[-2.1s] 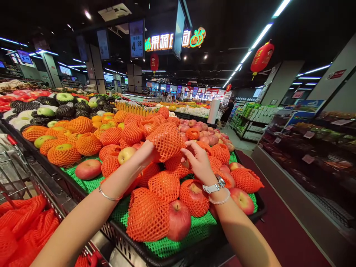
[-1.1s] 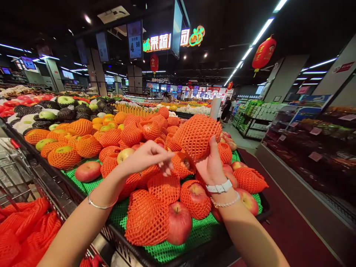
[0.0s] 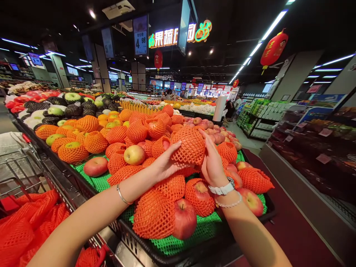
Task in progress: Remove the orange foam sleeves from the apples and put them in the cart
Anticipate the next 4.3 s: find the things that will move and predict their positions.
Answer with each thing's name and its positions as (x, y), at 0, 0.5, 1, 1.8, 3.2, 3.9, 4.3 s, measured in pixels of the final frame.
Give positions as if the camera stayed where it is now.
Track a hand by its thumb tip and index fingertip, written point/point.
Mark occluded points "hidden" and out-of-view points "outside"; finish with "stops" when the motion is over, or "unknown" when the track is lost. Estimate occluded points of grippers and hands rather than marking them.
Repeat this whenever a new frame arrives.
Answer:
apple in orange foam sleeve: (188, 146) (183, 145) (188, 150) (186, 138) (188, 167) (188, 148) (183, 147)
left hand: (185, 143)/(188, 140) (167, 135)/(184, 139) (172, 137)/(191, 143) (192, 153)/(177, 129) (195, 175)/(193, 144) (198, 165)/(192, 129) (174, 135)/(185, 136)
right hand: (208, 137)/(198, 130) (198, 139)/(194, 136) (207, 136)/(202, 130) (216, 141)/(207, 126) (186, 187)/(189, 152) (178, 165)/(187, 140) (202, 153)/(218, 122)

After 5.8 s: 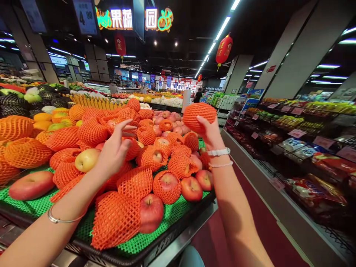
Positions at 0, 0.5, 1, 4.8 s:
apple in orange foam sleeve: (199, 116) (204, 139) (202, 141) (202, 146)
left hand: (130, 134)/(135, 121) (138, 142)/(137, 137) (138, 141)/(138, 137) (115, 124)/(106, 125)
right hand: (197, 117)/(204, 110) (201, 135)/(205, 133) (199, 134)/(201, 131) (158, 118)/(154, 120)

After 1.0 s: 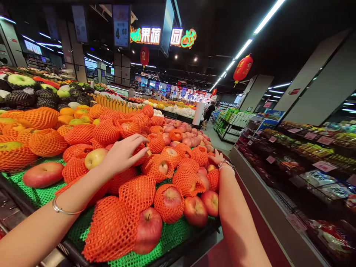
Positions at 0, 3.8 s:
apple in orange foam sleeve: (212, 157) (214, 166)
left hand: (148, 149)/(149, 144) (130, 130)/(122, 129)
right hand: (209, 149)/(212, 146) (172, 130)/(167, 131)

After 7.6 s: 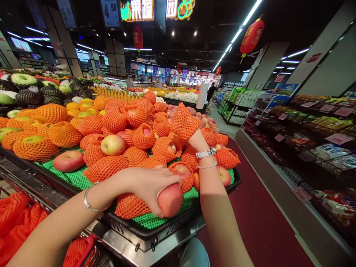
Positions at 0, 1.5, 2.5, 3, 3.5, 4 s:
red apple: (170, 200) (148, 126) (153, 130) (156, 133) (155, 129) (159, 125)
left hand: (160, 217)/(177, 192) (157, 126)/(149, 119) (148, 118)/(152, 118) (152, 121)/(151, 117) (151, 118)/(153, 118) (153, 120)/(155, 118)

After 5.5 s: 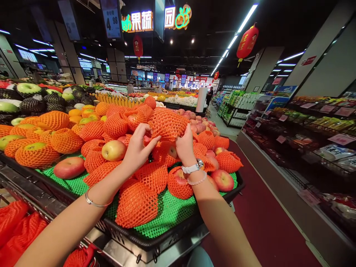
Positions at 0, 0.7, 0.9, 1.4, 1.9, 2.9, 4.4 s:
red apple: (167, 125) (167, 125) (165, 126) (161, 129) (156, 128) (166, 126) (158, 128)
orange foam sleeve: (168, 125) (168, 125) (165, 126) (161, 129) (156, 128) (163, 127) (158, 128)
left hand: (160, 137)/(153, 137) (156, 133)/(151, 133) (158, 137)/(150, 123) (165, 143)/(153, 123) (161, 134)/(145, 123) (147, 121)/(162, 131) (163, 147)/(153, 112)
right hand: (167, 129)/(176, 124) (173, 126)/(176, 122) (174, 127)/(172, 122) (167, 130)/(167, 129) (169, 138)/(168, 122) (155, 138)/(172, 116) (180, 131)/(175, 105)

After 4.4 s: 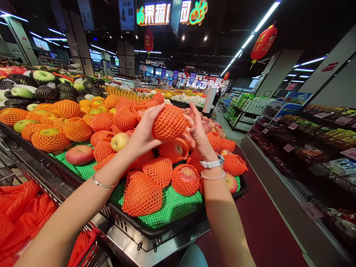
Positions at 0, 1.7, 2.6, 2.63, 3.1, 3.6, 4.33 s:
red apple: (168, 123) (191, 150) (191, 150) (191, 150) (191, 150) hidden hidden
orange foam sleeve: (168, 123) (191, 150) (191, 150) (191, 150) (191, 150) hidden hidden
orange foam sleeve: hidden hidden outside outside outside (152, 124) (168, 126)
left hand: (172, 143)/(166, 106) (14, 188)/(28, 189) outside outside (7, 181)/(15, 169) (157, 113)/(162, 109) (148, 120)/(147, 115)
right hand: (193, 128)/(188, 102) (170, 199)/(169, 177) (169, 200)/(171, 179) (169, 200)/(170, 179) (168, 195)/(165, 180) (164, 122)/(160, 122) (173, 134)/(171, 126)

